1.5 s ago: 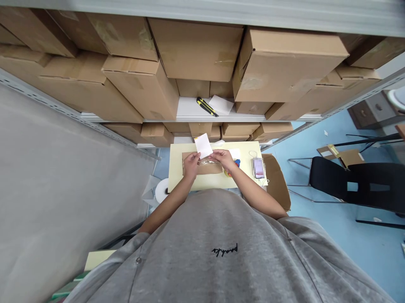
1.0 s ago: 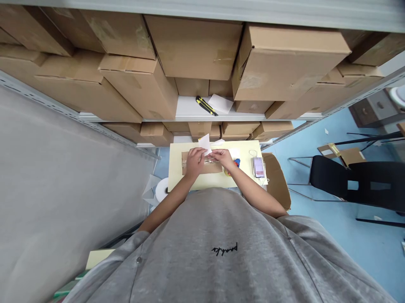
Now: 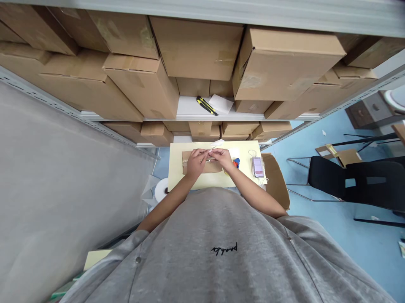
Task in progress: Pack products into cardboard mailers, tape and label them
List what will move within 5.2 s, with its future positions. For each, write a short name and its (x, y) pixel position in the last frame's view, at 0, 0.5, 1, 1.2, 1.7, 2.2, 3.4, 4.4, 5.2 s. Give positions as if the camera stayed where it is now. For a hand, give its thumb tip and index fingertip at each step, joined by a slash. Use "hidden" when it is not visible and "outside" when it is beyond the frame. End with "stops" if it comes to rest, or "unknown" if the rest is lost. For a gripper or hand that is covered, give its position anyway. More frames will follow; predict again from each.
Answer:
white shipping label: (209, 152) (210, 153) (210, 154) (210, 155) (210, 155) (209, 157) (188, 147) (203, 156) (204, 156)
left hand: (207, 155)/(212, 151) (207, 156)/(212, 152) (206, 158)/(212, 153) (207, 159)/(212, 154) (206, 159)/(211, 154) (208, 157)/(209, 157) (180, 148)/(182, 150) (198, 155)/(201, 154) (195, 158)/(196, 156)
right hand: (209, 153)/(209, 153) (209, 155)/(209, 154) (209, 157)/(208, 156) (209, 157)/(209, 157) (209, 157)/(209, 157) (208, 158)/(209, 158) (226, 148)/(229, 148) (210, 155)/(213, 154) (212, 154)/(215, 154)

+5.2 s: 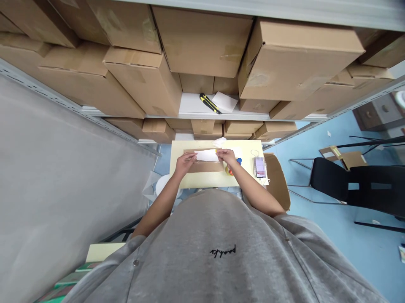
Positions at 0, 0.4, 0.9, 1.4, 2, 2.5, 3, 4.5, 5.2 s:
white shipping label: (206, 155) (204, 157) (204, 158) (204, 158) (204, 158) (204, 158) (203, 158) (201, 163) (223, 163)
taped brown cardboard mailer: (204, 162) (204, 162) (204, 162) (204, 162) (204, 162) (204, 162) (204, 162) (202, 163) (225, 161)
left hand: (196, 157)/(197, 155) (195, 158)/(194, 155) (194, 160)/(196, 157) (194, 160)/(197, 158) (196, 162)/(200, 154) (201, 166)/(200, 155) (198, 168)/(199, 158) (197, 165)/(192, 159) (221, 172)/(214, 160)
right hand: (214, 153)/(217, 153) (212, 156)/(215, 153) (214, 158)/(212, 156) (215, 157)/(211, 156) (214, 159)/(210, 152) (209, 167)/(208, 155) (211, 170)/(207, 160) (204, 163)/(214, 158) (224, 169)/(242, 162)

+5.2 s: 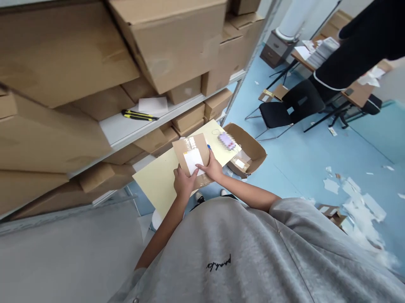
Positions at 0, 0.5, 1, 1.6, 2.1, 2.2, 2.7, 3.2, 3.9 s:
white shipping label: (194, 161) (269, 153) (277, 148) (256, 147) (246, 153) stops
taped brown cardboard mailer: (193, 158) (270, 150) (277, 146) (255, 146) (246, 152) stops
left hand: (197, 169)/(184, 164) (267, 161)/(256, 149) (273, 152)/(264, 147) (256, 150)/(249, 150) (248, 157)/(242, 157) (248, 159)/(243, 158) (250, 159)/(247, 155) (255, 159)/(252, 155) (220, 234)/(211, 230)
right hand: (197, 165)/(208, 148) (271, 157)/(283, 147) (283, 151)/(286, 142) (258, 147)/(259, 143) (246, 155)/(247, 152) (246, 158)/(245, 155) (255, 158)/(251, 156) (269, 151)/(263, 149) (231, 203)/(223, 204)

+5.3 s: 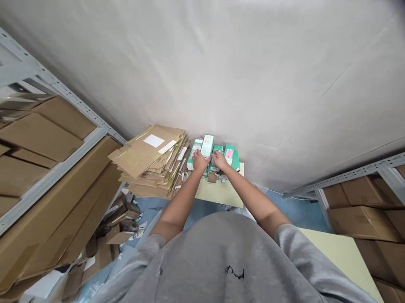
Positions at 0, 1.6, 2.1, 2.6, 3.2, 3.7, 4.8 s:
green and white product box: (207, 146) (370, 278) (369, 275) (358, 269) (365, 269) (364, 274) (361, 274)
left hand: (211, 157)/(199, 150) (352, 287)/(355, 267) unknown
right hand: (211, 154)/(210, 149) (357, 283)/(379, 280) (358, 276)/(378, 279) (349, 266)/(365, 271) (358, 271)/(369, 269) (371, 280)/(369, 273) (360, 273)/(373, 270)

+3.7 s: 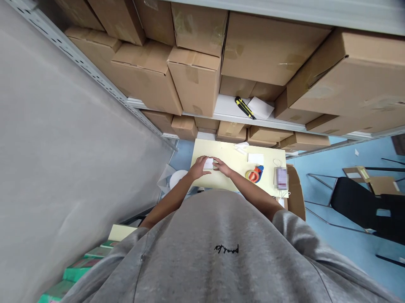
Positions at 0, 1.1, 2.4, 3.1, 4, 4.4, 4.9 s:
green and white product box: (209, 164) (208, 166) (208, 165) (209, 164) (211, 161) (214, 160) (213, 154)
pink tumbler bottle: hidden hidden (210, 159) (210, 161) (210, 157) (200, 149) (199, 156)
left hand: (209, 171)/(210, 159) (207, 162)/(203, 160) (207, 161)/(205, 153) (211, 165)/(208, 162) (212, 160)/(209, 152) (188, 143)/(185, 141) (188, 141)/(198, 143)
right hand: (212, 164)/(209, 158) (209, 166)/(207, 155) (209, 166)/(213, 153) (211, 168)/(209, 156) (210, 165)/(211, 155) (211, 161)/(216, 150) (212, 153)/(223, 143)

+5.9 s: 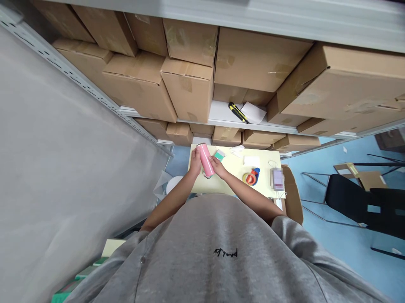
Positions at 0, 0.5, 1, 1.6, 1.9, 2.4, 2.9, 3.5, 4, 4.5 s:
pink tumbler bottle: (206, 160) (208, 158) (209, 157) (209, 156) (209, 156) (209, 157) (208, 156) (208, 157) (200, 155) (198, 154)
left hand: (199, 147)/(202, 150) (205, 151)/(205, 153) (208, 153)/(207, 151) (211, 155)/(208, 152) (207, 154)/(205, 153) (209, 154)/(208, 153) (209, 154)/(210, 154) (208, 154)/(210, 153) (201, 152)/(200, 156) (199, 154)/(196, 154)
right hand: (208, 156)/(205, 160) (209, 161)/(209, 153) (212, 159)/(212, 148) (211, 160)/(213, 147) (211, 157)/(212, 147) (208, 160)/(213, 146) (208, 160)/(211, 147) (206, 162)/(210, 148) (214, 159)/(219, 159) (208, 161)/(218, 159)

